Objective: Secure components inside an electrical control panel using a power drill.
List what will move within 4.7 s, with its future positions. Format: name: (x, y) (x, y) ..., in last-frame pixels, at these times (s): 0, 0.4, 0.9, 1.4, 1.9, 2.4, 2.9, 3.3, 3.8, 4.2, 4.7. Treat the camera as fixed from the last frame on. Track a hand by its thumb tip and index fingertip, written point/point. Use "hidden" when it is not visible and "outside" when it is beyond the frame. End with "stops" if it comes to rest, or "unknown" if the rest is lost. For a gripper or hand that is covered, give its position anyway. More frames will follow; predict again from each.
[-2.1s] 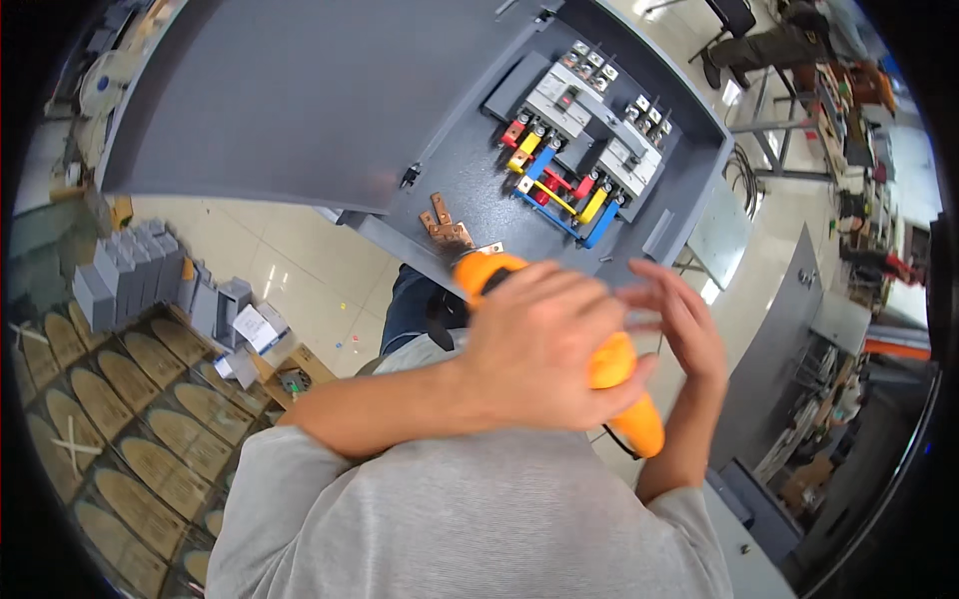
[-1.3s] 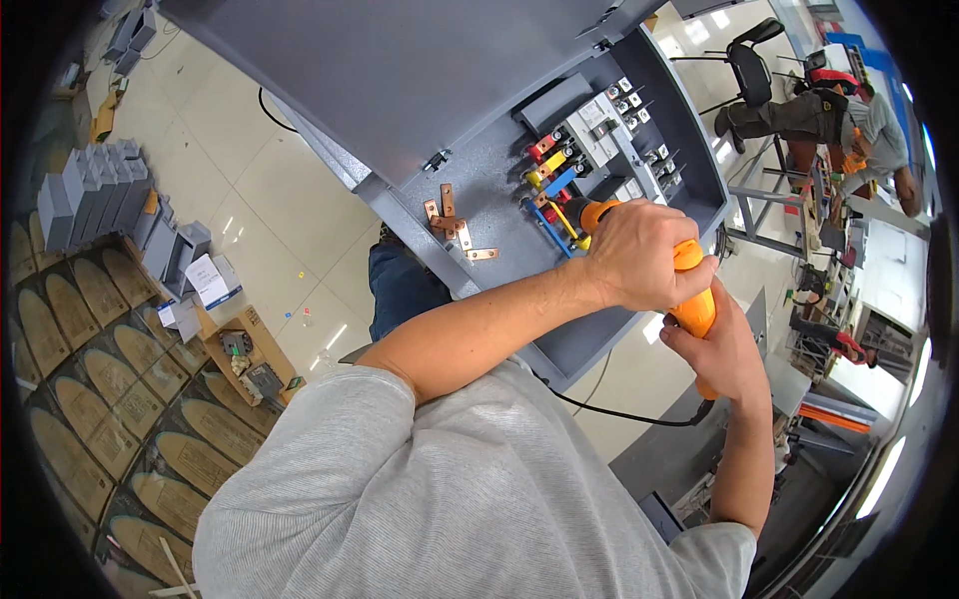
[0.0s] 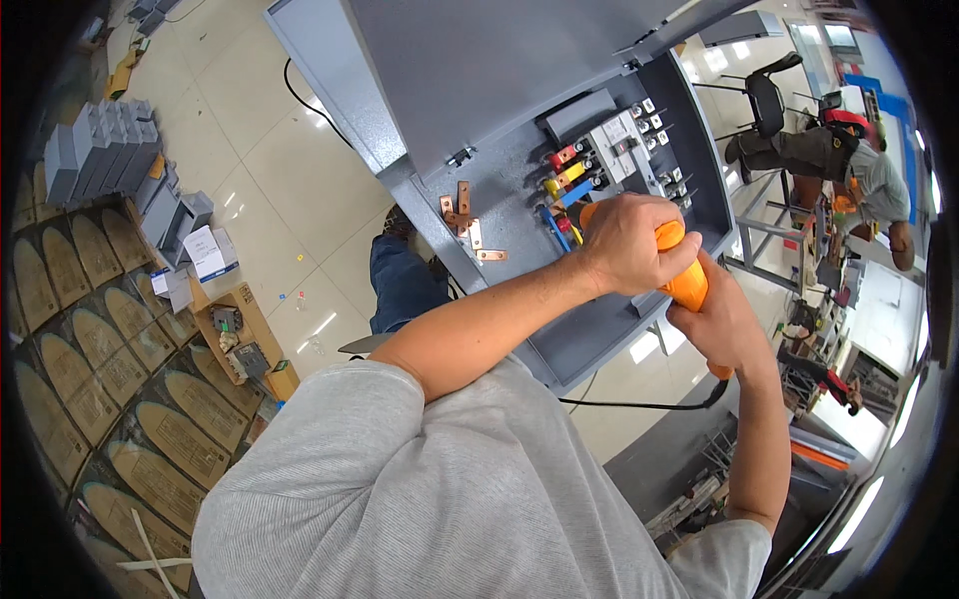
orange corded power drill: (667, 246) (674, 237) (692, 247) (699, 220) (695, 206) (689, 199) (686, 189) (696, 189) (694, 197) stops
left hand: (695, 240)/(674, 237) (700, 231)/(677, 233) (723, 245)/(692, 242) (733, 215)/(694, 215) (728, 202)/(693, 205) (719, 191)/(692, 193) (714, 176)/(692, 180) (724, 182)/(694, 187) (720, 190)/(688, 193) stops
right hand: (678, 311)/(682, 262) (687, 304)/(686, 252) (702, 318)/(705, 264) (709, 291)/(713, 237) (707, 275)/(713, 222) (702, 266)/(707, 213) (701, 256)/(701, 215) (710, 260)/(709, 219) (709, 260)/(708, 218) (706, 259)/(705, 219) (702, 264)/(700, 219)

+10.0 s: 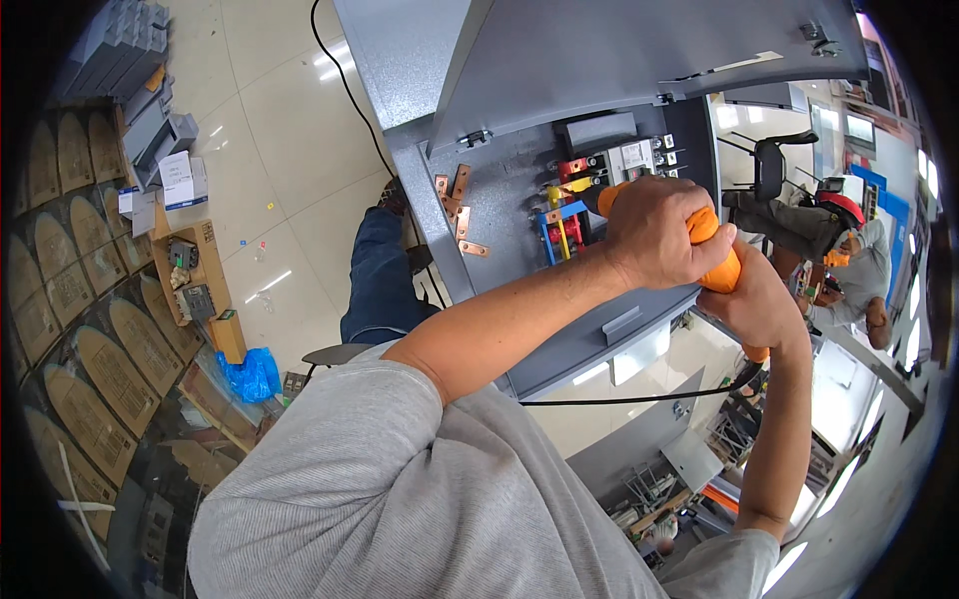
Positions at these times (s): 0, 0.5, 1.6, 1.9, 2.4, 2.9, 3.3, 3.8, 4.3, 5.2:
orange corded power drill: (695, 232) (695, 229) (691, 225) (692, 227) (691, 229) (683, 224) (678, 230) (680, 224) (688, 226) (677, 217)
left hand: (726, 235)/(698, 225) (726, 235)/(698, 225) (721, 226)/(695, 220) (720, 227)/(695, 222) (721, 231)/(696, 224) (711, 228)/(688, 222) (704, 229)/(683, 224) (705, 223)/(683, 220) (710, 224)/(687, 221) (700, 217)/(682, 213)
right hand: (698, 303)/(705, 250) (700, 302)/(704, 248) (701, 297)/(703, 244) (701, 302)/(702, 246) (701, 299)/(701, 250) (692, 295)/(694, 246) (686, 296)/(691, 248) (687, 292)/(691, 241) (692, 294)/(694, 246) (693, 283)/(690, 238)

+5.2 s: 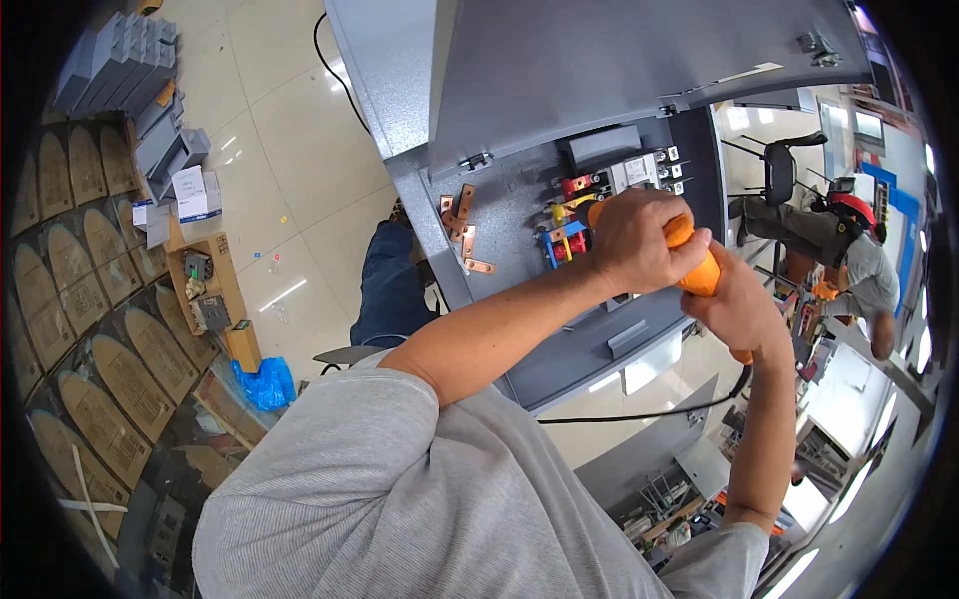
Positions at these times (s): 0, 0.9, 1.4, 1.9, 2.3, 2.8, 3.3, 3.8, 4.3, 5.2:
orange corded power drill: (676, 238) (679, 243) (683, 243) (725, 286) (733, 290) (721, 238) (716, 231) (713, 225) stops
left hand: (698, 238)/(681, 234) (702, 240)/(682, 236) (705, 239)/(685, 236) (752, 287)/(726, 276) (759, 293)/(739, 277) (750, 242)/(720, 234) (745, 234)/(720, 225) (740, 229)/(716, 220) stops
right hand: (691, 304)/(690, 258) (691, 309)/(689, 257) (691, 310)/(693, 259) (719, 357)/(728, 306) (724, 359)/(739, 307) (717, 311)/(728, 257) (716, 306)/(725, 251) (717, 298)/(723, 247) (710, 299)/(718, 248) (710, 296)/(714, 245)

